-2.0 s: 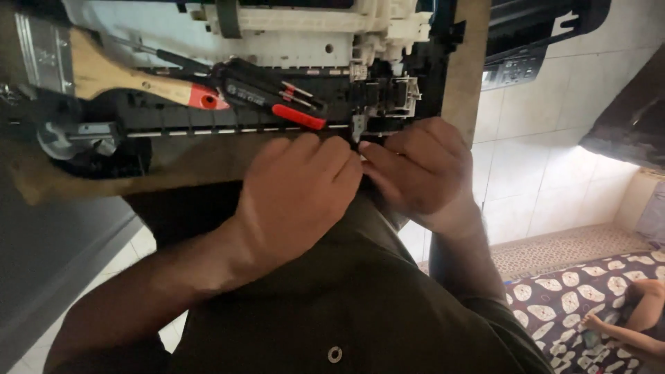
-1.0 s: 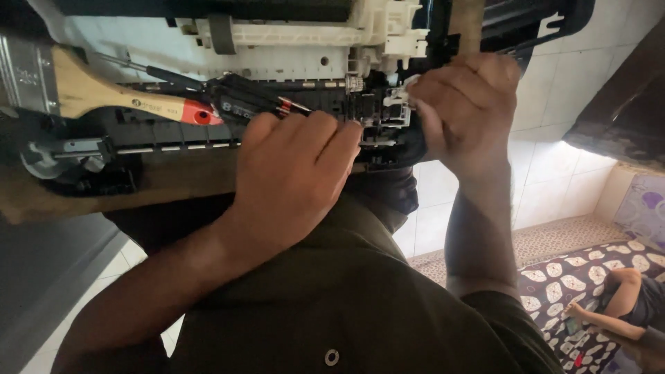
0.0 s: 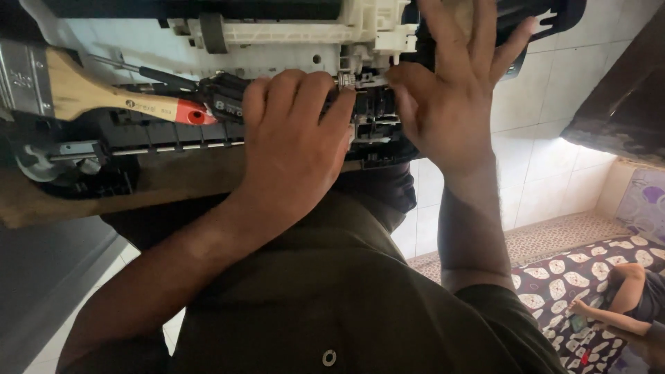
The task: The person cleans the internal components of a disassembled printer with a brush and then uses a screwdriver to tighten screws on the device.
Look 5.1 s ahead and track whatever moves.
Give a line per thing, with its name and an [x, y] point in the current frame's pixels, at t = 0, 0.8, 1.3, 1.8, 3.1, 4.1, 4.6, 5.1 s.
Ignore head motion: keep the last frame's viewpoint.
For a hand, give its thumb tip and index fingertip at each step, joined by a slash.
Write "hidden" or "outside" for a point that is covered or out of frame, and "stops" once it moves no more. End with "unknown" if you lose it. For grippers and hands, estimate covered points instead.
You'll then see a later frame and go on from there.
small metal bracket: [373, 77] [372, 76] [373, 76] [392, 74] [378, 75] stops
left hand: [340, 115]/[347, 95] [337, 106]/[341, 96] [332, 103]/[341, 96] [357, 133]/[365, 88] [370, 152]/[365, 93] [210, 121]/[197, 97] [205, 123]/[184, 99] [22, 140]/[2, 131]
right hand: [385, 69]/[397, 86] [394, 68]/[397, 79] [399, 70]/[395, 79] [434, 99]/[424, 92] [397, 119]/[387, 78] [368, 131]/[391, 73] [374, 135]/[387, 71] [378, 137]/[382, 88]

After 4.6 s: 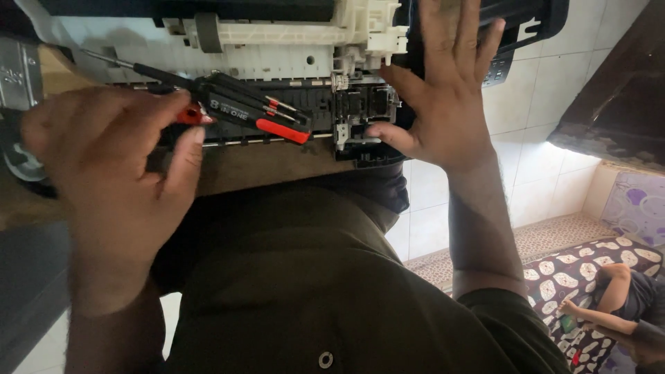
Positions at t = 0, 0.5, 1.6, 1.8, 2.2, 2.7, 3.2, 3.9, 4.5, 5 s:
small metal bracket: [367, 79] [380, 80] stops
black and red multi-bit screwdriver: [244, 106] [244, 106] [322, 190] [334, 198] [255, 201] [317, 165] [296, 172] [314, 171] [328, 171] [337, 166]
left hand: [201, 124]/[181, 100] [13, 142]/outside [311, 201]/[246, 170] [263, 220]/[225, 182] [206, 201]/[158, 96] outside [16, 141]/outside outside outside outside
right hand: [368, 136]/[380, 75] [372, 138]/[376, 91] [366, 219]/[318, 145] [368, 226]/[335, 124] [233, 236]/[208, 165] [300, 184]/[291, 135] [285, 194]/[274, 141] [299, 189]/[287, 140] [310, 190]/[299, 141] [321, 182]/[305, 136]

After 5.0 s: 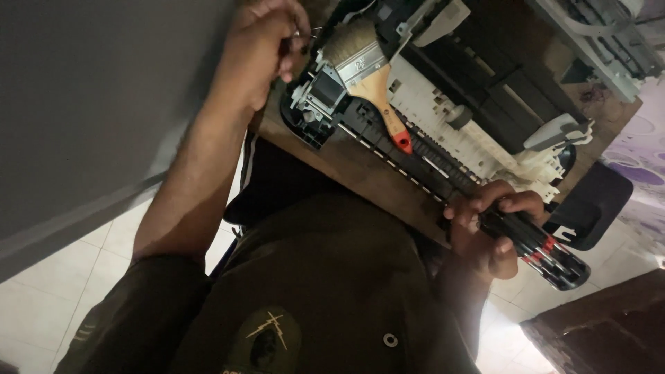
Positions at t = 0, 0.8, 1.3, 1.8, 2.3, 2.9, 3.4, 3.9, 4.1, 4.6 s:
black and red multi-bit screwdriver: [525, 239] [522, 239] [524, 241] [535, 258] [576, 298] [552, 305] [607, 337] [606, 345] [604, 335] [601, 318]
small silver screw: hidden hidden hidden hidden [441, 174] [448, 184] [506, 227] [525, 248] [528, 252] [528, 241]
left hand: [288, 28]/[299, 33] [294, 52]/[302, 45] [298, 42]/[301, 38] [363, 84]/[362, 83] [441, 173]/[444, 173] [450, 182]/[450, 183] [502, 225]/[504, 224] [505, 230]/[509, 222] [494, 224]/[499, 222] [497, 217]/[501, 216]
right hand: [503, 240]/[504, 210] [500, 240]/[502, 210] [501, 242]/[503, 214] [510, 257]/[516, 228] [538, 287]/[550, 273] [497, 306]/[525, 271] [580, 329]/[582, 306] [566, 328]/[582, 306] [564, 317]/[579, 298] [563, 300]/[578, 282]

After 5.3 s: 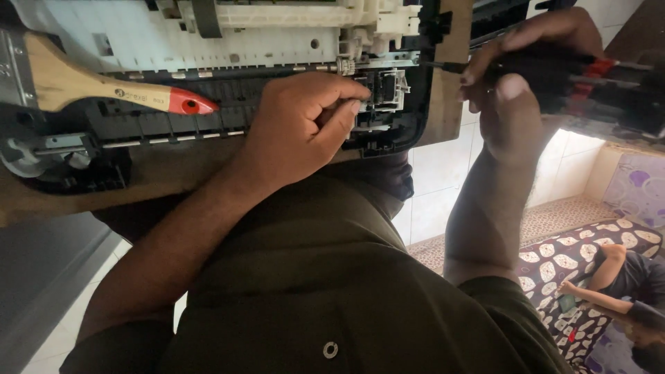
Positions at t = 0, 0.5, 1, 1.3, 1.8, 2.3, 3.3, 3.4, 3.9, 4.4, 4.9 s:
black and red multi-bit screwdriver: [561, 83] [544, 71] [555, 152] [490, 149] [485, 123] [480, 117] [477, 108] [477, 108] [467, 109] [471, 101] [476, 101]
small silver screw: [418, 62] [416, 57] [357, 118] [222, 122] outside outside [39, 103] [43, 104] [61, 107] [79, 111] hidden
left hand: [357, 103]/[367, 94] [350, 107]/[363, 89] [358, 128]/[357, 113] outside/[25, 136] outside [21, 124]/outside [9, 104]/[72, 84] [32, 105]/[75, 86] [73, 107]/[82, 88] [108, 109]/[84, 98] outside
right hand: [506, 77]/[516, 45] [495, 67]/[501, 39] [522, 170]/[508, 117] [516, 179]/[478, 119] [502, 148]/[477, 103] [490, 139]/[450, 106] [491, 127]/[459, 94] [489, 127]/[462, 91] [472, 131]/[426, 119] [477, 117]/[459, 88] [490, 114]/[467, 86]

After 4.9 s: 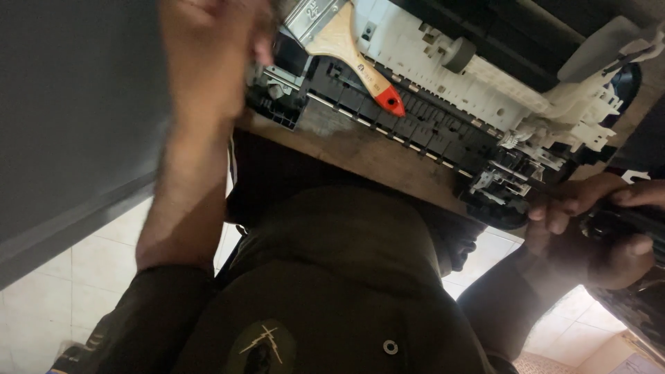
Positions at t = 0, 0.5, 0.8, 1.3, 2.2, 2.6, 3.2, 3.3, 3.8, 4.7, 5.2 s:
black and red multi-bit screwdriver: [629, 224] [628, 224] [628, 225] [634, 227] outside [663, 255] [658, 248] [654, 247] [637, 243] [640, 236] [635, 240]
small silver screw: hidden hidden hidden [299, 63] [404, 120] [438, 138] [461, 151] [464, 154] [459, 152] [467, 155] [457, 151]
left hand: outside/[264, 21] [241, 5]/outside [248, 12]/outside [306, 69]/[333, 45] [441, 123]/[444, 142] [435, 136]/[457, 152] [464, 158]/[471, 152] [464, 161]/[472, 154] [459, 158]/[469, 146] [466, 165]/[477, 146] [472, 165]/[476, 148]
right hand: [640, 241]/[623, 209] [634, 243]/[617, 208] [633, 245]/[604, 212] [641, 248]/[618, 207] [656, 266]/[638, 230] [632, 258]/[621, 222] [626, 251]/[615, 216] [615, 248]/[610, 214] [594, 243]/[592, 208] [611, 234]/[601, 205] [597, 238]/[596, 205]

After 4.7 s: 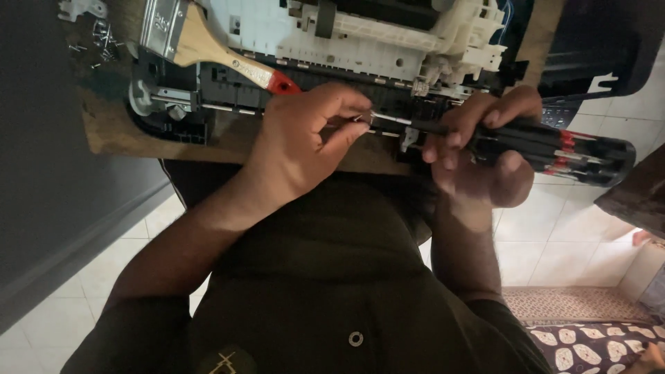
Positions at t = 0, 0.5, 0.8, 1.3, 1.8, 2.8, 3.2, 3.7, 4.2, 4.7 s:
black and red multi-bit screwdriver: [535, 148] [527, 154] [535, 160] [530, 161] [590, 166] [575, 117] [564, 107] [565, 85] [556, 81] [542, 106]
small silver screw: [363, 117] [352, 117] [363, 110] [363, 113] [404, 107] hidden hidden hidden hidden hidden
left hand: [366, 128]/[369, 106] [370, 126]/[370, 108] [360, 112]/[367, 104] [362, 114]/[369, 110] [376, 114]/[383, 84] [373, 100]/[376, 81] [371, 101]/[376, 84] [466, 106]/[463, 85] [475, 91]/[468, 82] [491, 142]/[511, 56]
right hand: [507, 154]/[496, 127] [489, 163]/[487, 129] [497, 166]/[496, 135] [483, 170]/[488, 138] [553, 166]/[546, 140] [512, 98]/[526, 86] [511, 103]/[526, 68] [501, 74]/[545, 54] [549, 104]/[634, 58] [536, 101]/[582, 59]

